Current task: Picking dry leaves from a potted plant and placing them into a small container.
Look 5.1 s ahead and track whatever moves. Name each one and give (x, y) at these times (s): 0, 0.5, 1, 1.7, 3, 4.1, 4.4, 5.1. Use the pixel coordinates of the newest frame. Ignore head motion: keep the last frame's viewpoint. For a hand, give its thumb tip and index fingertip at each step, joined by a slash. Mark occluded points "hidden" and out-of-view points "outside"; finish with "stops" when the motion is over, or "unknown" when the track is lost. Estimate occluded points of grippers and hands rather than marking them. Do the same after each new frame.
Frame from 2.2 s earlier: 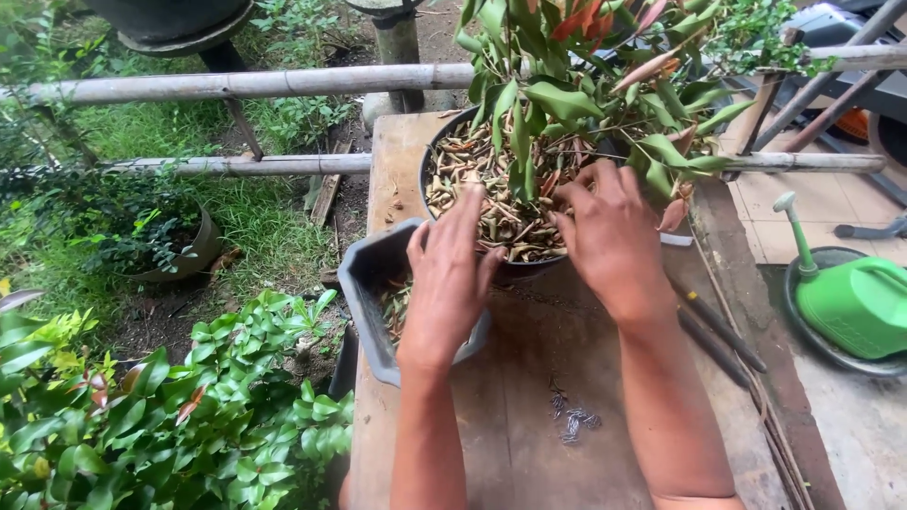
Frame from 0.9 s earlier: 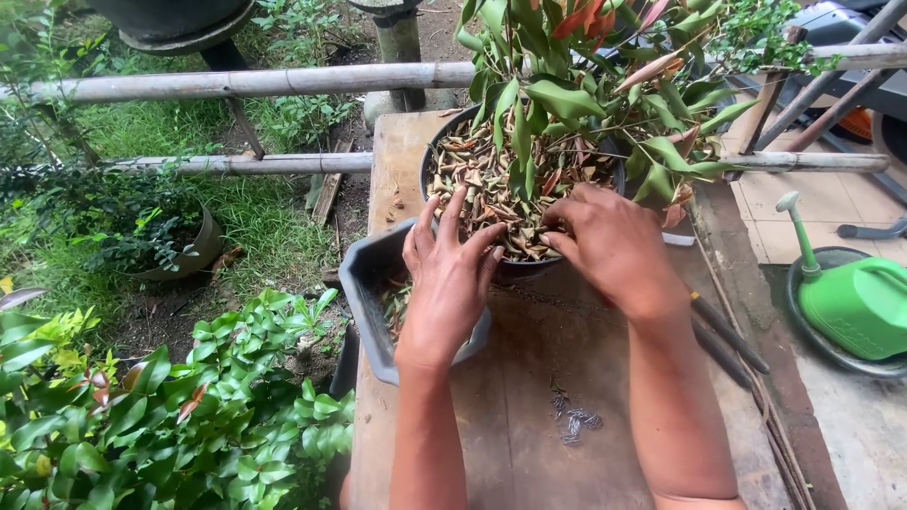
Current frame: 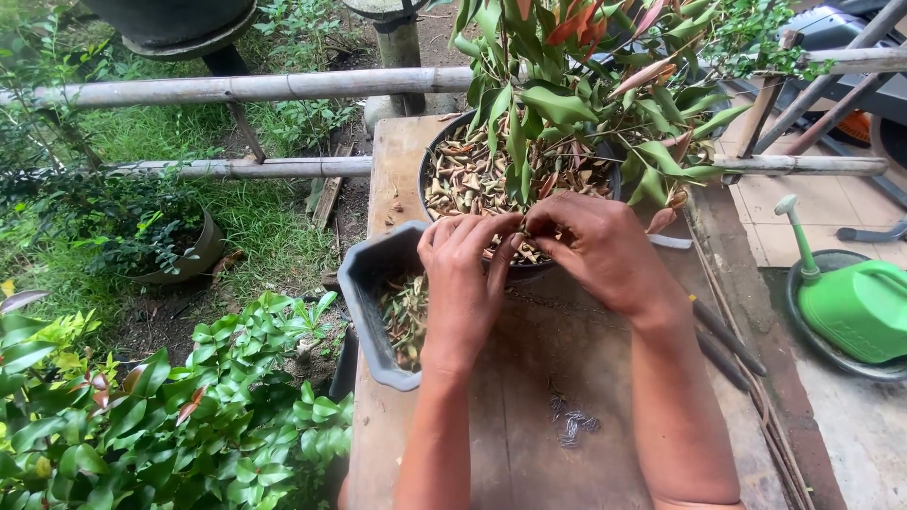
dry olive-brown leaf: (520, 227) (480, 228) hidden hidden hidden hidden hidden hidden
left hand: (520, 237)/(520, 217) (472, 251)/(469, 240) (421, 281)/(412, 258) (498, 243)/(500, 220) (389, 281)/(391, 279) (455, 273)/(435, 234) (486, 269)/(480, 237) (412, 294)/(403, 282)
right hand: (532, 234)/(522, 224) (519, 234)/(509, 224) (513, 243)/(520, 237) (547, 226)/(559, 212) (578, 217)/(576, 207) (556, 205)/(562, 205) (546, 222)/(547, 226) (572, 216)/(571, 201)

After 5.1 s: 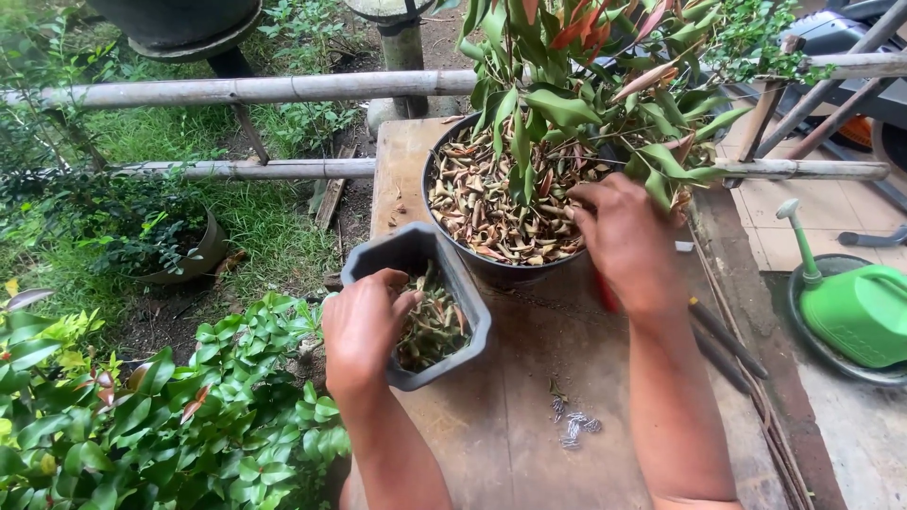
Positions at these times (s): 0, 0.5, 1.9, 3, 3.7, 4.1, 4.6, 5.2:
left hand: (414, 294)/(405, 281) (464, 275)/(452, 242) (447, 290)/(426, 262) (444, 284)/(420, 250) (436, 285)/(411, 250) stops
right hand: (573, 217)/(573, 202) (568, 197)/(568, 188) (573, 377)/(574, 367) (568, 370)/(558, 361) (565, 373)/(574, 366) (578, 379)/(579, 364) (568, 365)/(567, 354) (566, 372)/(568, 365)

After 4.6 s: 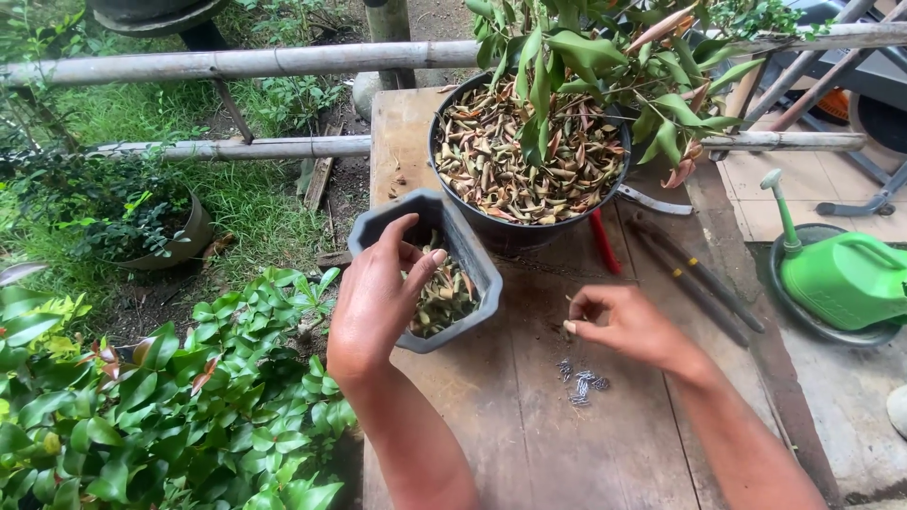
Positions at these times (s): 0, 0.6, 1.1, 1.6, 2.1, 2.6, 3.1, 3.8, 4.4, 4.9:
small clump of dry leaf scraps: (570, 327) (554, 333) (465, 260) hidden hidden hidden hidden hidden hidden hidden
left hand: (443, 251)/(415, 217) (443, 251)/(415, 219) (433, 250)/(407, 220) (424, 249)/(406, 220) (434, 249)/(412, 220) (442, 247)/(417, 220) (440, 251)/(417, 222) (433, 249)/(411, 221) (435, 251)/(412, 224) (457, 245)/(438, 217)
right hand: (572, 330)/(571, 320) (568, 339)/(570, 332) (470, 272)/(468, 257) (485, 243)/(471, 227) (529, 276)/(517, 272) (529, 281)/(517, 274) (525, 280)/(519, 283) (469, 291)/(479, 285) (549, 151)/(561, 145) (572, 144)/(570, 147)

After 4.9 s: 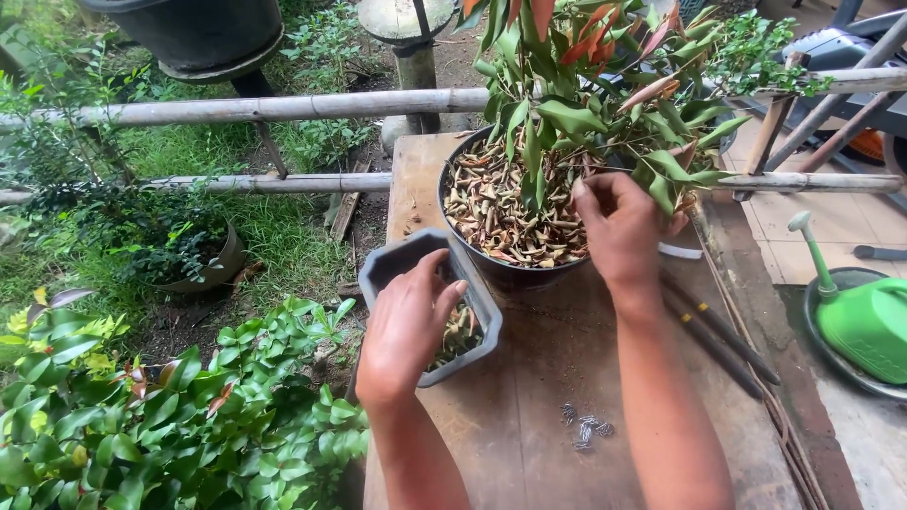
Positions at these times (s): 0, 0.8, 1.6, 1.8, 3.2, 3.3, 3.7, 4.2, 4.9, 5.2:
small curled dry leaf: (584, 173) (523, 253) hidden hidden hidden hidden hidden hidden hidden hidden
dry reddish-brown leaf: hidden hidden hidden hidden (568, 197) (560, 206) (474, 234) hidden hidden hidden
left hand: (460, 282)/(444, 254) (512, 250)/(517, 239) (465, 259)/(459, 226) (499, 270)/(486, 228) (516, 256)/(508, 218) (518, 252)/(512, 219) (462, 250)/(468, 246) (409, 286)/(397, 278) (441, 281)/(420, 255) (446, 282)/(426, 255)
right hand: (574, 188)/(573, 191) (526, 240)/(525, 243) (547, 238)/(542, 225) (580, 231)/(575, 205) (572, 208)/(568, 187) (564, 215)/(560, 193) (497, 246)/(494, 200) (456, 292)/(434, 280) (496, 216)/(479, 206) (484, 209)/(482, 203)

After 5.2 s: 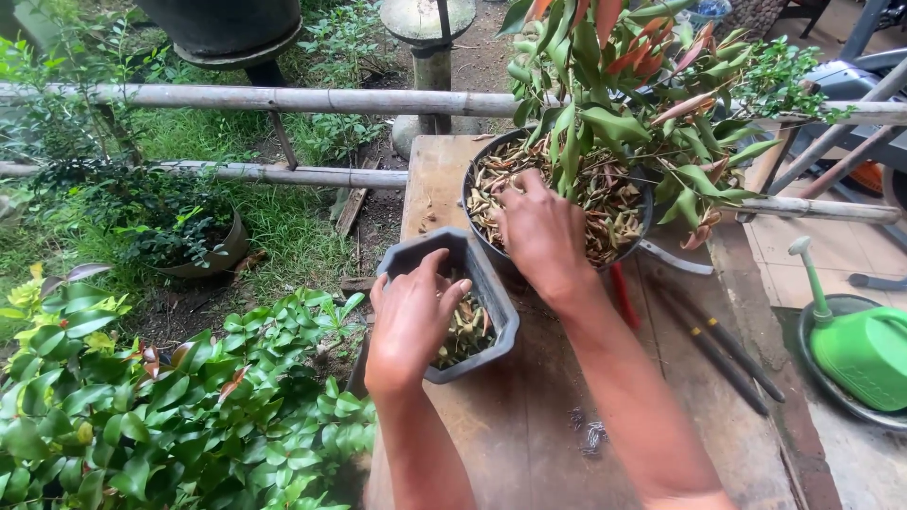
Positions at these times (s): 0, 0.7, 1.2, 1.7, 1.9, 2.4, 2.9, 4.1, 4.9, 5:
pale curled dry leaf: hidden (516, 190) (513, 221) (452, 291) hidden hidden hidden hidden hidden hidden
left hand: (467, 282)/(446, 254) (473, 270)/(461, 242) (513, 235)/(507, 224) (432, 277)/(421, 279) (440, 280)/(432, 272) (462, 276)/(448, 250) (469, 276)/(456, 248) (452, 270)/(449, 272) (501, 267)/(498, 245) (515, 272)/(513, 248)
right hand: (505, 212)/(503, 207) (525, 201)/(525, 202) (523, 222)/(521, 223) (470, 298)/(467, 292) (473, 262)/(468, 262) (496, 242)/(482, 222) (490, 231)/(480, 223) (480, 282)/(473, 257) (584, 236)/(590, 227) (566, 252)/(568, 242)

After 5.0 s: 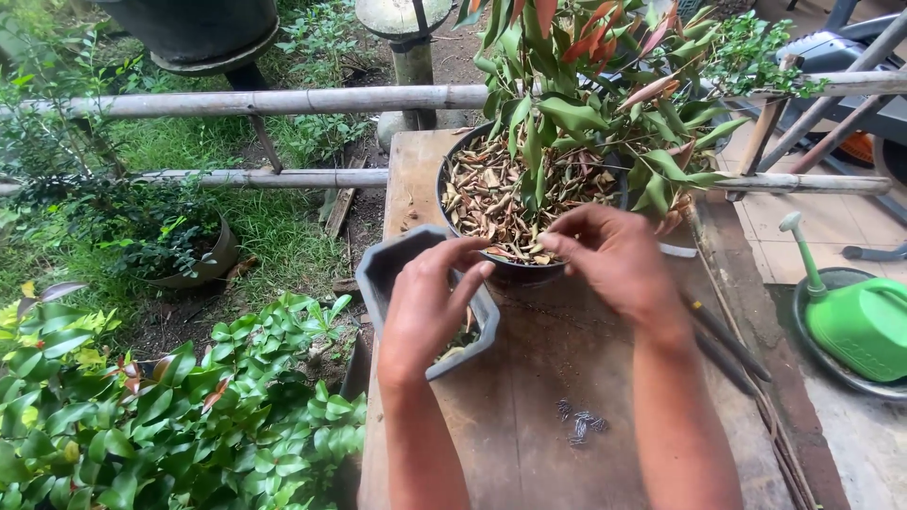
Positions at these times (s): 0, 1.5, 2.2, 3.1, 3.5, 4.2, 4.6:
left hand: (492, 267)/(490, 243) (435, 271)/(421, 243) (419, 250)/(422, 246) (437, 269)/(425, 245) (474, 271)/(457, 231) (473, 278)/(454, 241) (474, 279)/(455, 241)
right hand: (545, 244)/(547, 234) (500, 187)/(490, 183) (459, 284)/(451, 275) (548, 261)/(540, 252) (595, 216)/(577, 181) (587, 210)/(576, 181) (591, 212)/(569, 190)

